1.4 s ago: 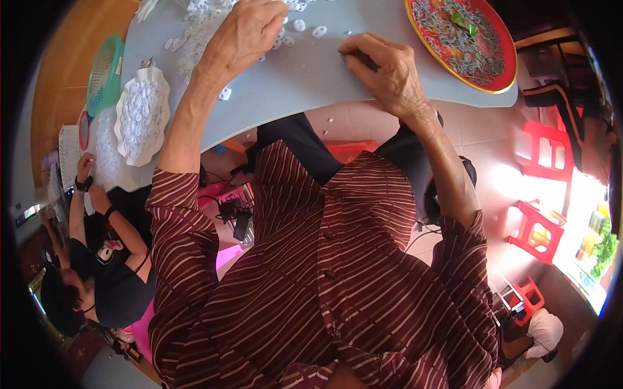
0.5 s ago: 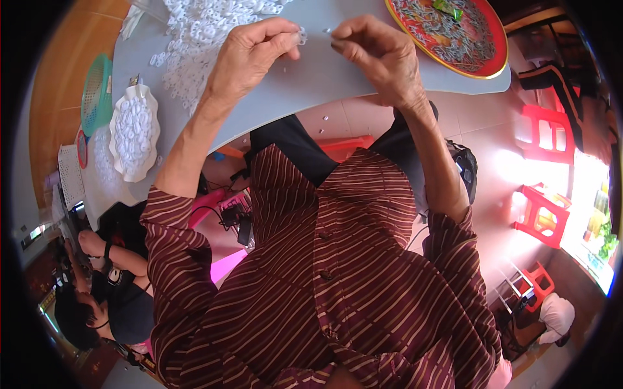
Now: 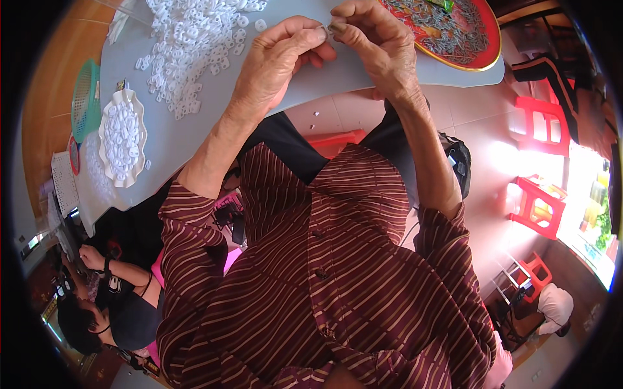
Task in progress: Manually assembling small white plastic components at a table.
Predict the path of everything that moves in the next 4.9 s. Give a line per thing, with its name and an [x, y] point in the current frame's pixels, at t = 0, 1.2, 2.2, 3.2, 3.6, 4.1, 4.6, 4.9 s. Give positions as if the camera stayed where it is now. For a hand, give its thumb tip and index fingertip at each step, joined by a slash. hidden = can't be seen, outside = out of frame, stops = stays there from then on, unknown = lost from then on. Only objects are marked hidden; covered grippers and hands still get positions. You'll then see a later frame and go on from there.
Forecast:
left hand: [318, 35]/[329, 35] [322, 35]/[331, 31] [314, 29]/[325, 24] [323, 27]/[316, 34] [321, 32]/[319, 34] [322, 32]/[318, 30] [323, 26]/[323, 27] [331, 35]/[326, 30]
right hand: [339, 24]/[336, 12] [340, 27]/[337, 25] [343, 15]/[345, 20] [336, 28]/[340, 5] [337, 24]/[336, 9] [335, 31]/[331, 26] stops

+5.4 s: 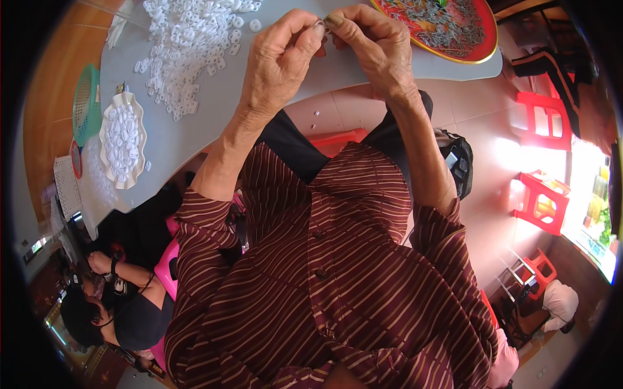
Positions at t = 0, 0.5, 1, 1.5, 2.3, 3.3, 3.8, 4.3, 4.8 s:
small white plastic piece: [322, 25] [307, 29] [309, 37] [253, 46] hidden hidden hidden hidden hidden
small white plastic piece: hidden hidden hidden hidden hidden [263, 28] [308, 28] stops
left hand: [323, 27]/[321, 30] [307, 30]/[311, 30] [302, 43]/[302, 33] [245, 50]/[254, 59] [159, 75]/[156, 75] [259, 35]/[260, 37] [305, 34]/[314, 41] [310, 39]/[308, 36] [307, 37]/[308, 38]
right hand: [332, 21]/[328, 21] [341, 12]/[336, 21] [335, 22]/[328, 25] [336, 26]/[330, 25] [339, 25]/[336, 27] [330, 32]/[326, 32] [325, 29]/[318, 31] [328, 24]/[321, 26] [329, 28]/[323, 26]

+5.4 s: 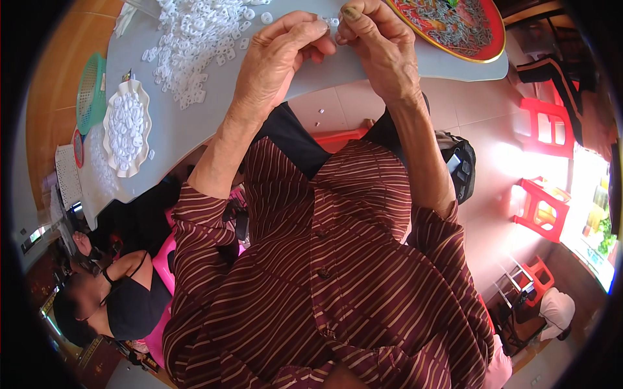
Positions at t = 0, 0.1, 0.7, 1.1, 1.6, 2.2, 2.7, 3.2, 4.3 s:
small white plastic piece: hidden hidden hidden hidden hidden hidden hidden [271, 22] [316, 27]
left hand: [319, 26]/[330, 34] [321, 27]/[331, 36] [322, 27]/[329, 36] [328, 24]/[328, 35] [326, 26]/[324, 33] [326, 28]/[324, 33] [269, 20]/[272, 8] [264, 27]/[274, 11] [306, 31]/[313, 23]
right hand: [350, 9]/[343, 14] [346, 12]/[338, 15] [346, 16]/[335, 23] [345, 17]/[336, 24] [339, 17]/[332, 27] [340, 19]/[334, 28] [338, 23]/[331, 26] [331, 29]/[328, 29] [339, 23]/[329, 19]

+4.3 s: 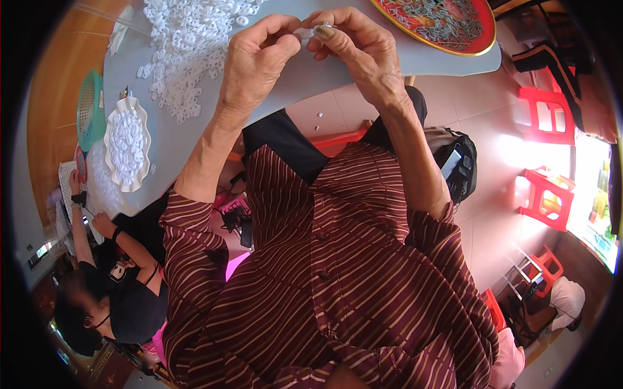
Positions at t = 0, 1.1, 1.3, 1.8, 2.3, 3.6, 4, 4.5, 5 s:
small white plastic piece: [303, 34] [305, 21] [307, 21] [319, 21] [313, 28] [320, 28] [316, 24] hidden hidden
left hand: [293, 39]/[299, 31] [290, 14]/[298, 8] [293, 13]/[301, 6] [306, 18]/[307, 22] [302, 23]/[302, 31] [306, 25]/[307, 30] [309, 38]/[309, 43] outside/[261, 4] [259, 2]/[284, 12]
right hand: [323, 30]/[314, 25] [317, 34]/[323, 15] [316, 37]/[322, 15] [320, 32]/[327, 11] [309, 48]/[316, 19] [315, 39]/[318, 28] [324, 17]/[323, 12] outside [340, 13]/[338, 15]

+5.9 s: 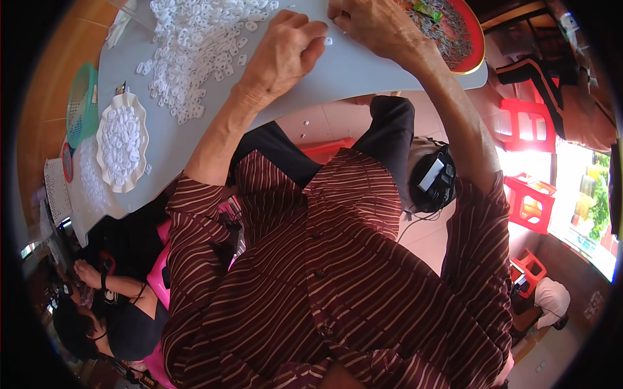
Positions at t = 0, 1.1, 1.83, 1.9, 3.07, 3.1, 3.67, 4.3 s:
small white plastic piece: [328, 41] [279, 12] [307, 29] [310, 31] [322, 32] [322, 32] [321, 35] [313, 29]
left hand: [318, 39]/[324, 31] [256, 15]/[266, 7] [302, 31]/[310, 29] [304, 32]/[312, 30] [314, 31]/[322, 33] [313, 32]/[321, 34] [313, 38]/[323, 37] [305, 35]/[315, 32]
right hand: [347, 13]/[352, 13] [302, 26]/[298, 24] [325, 26]/[324, 22] [327, 24]/[325, 18] [331, 24]/[329, 20] [329, 25]/[327, 22] [330, 23]/[326, 32] [318, 23]/[315, 33]

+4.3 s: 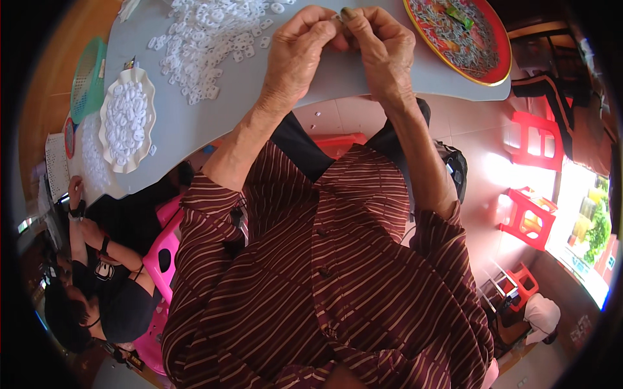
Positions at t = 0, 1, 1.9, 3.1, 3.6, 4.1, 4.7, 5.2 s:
small white plastic piece: [340, 19] [350, 21] [343, 25] [338, 26] [337, 29] [341, 34] [340, 30] [335, 32]
small white plastic piece: hidden hidden [339, 8] [339, 18] [339, 23] [341, 29] [342, 25] [337, 26]
left hand: [331, 25]/[341, 23] [272, 14]/[280, 4] [326, 4]/outside [331, 10]/[328, 11] [333, 17]/[329, 19] [334, 22]/[330, 23] [328, 18]/[322, 20] [319, 19]/[319, 18]
right hand: [347, 13]/[342, 23] [346, 25]/[338, 23] [341, 26]/[348, 5] [331, 37]/[340, 12] [329, 38]/[337, 21] [330, 40]/[343, 29] [337, 36]/[341, 19] [337, 35]/[342, 14]

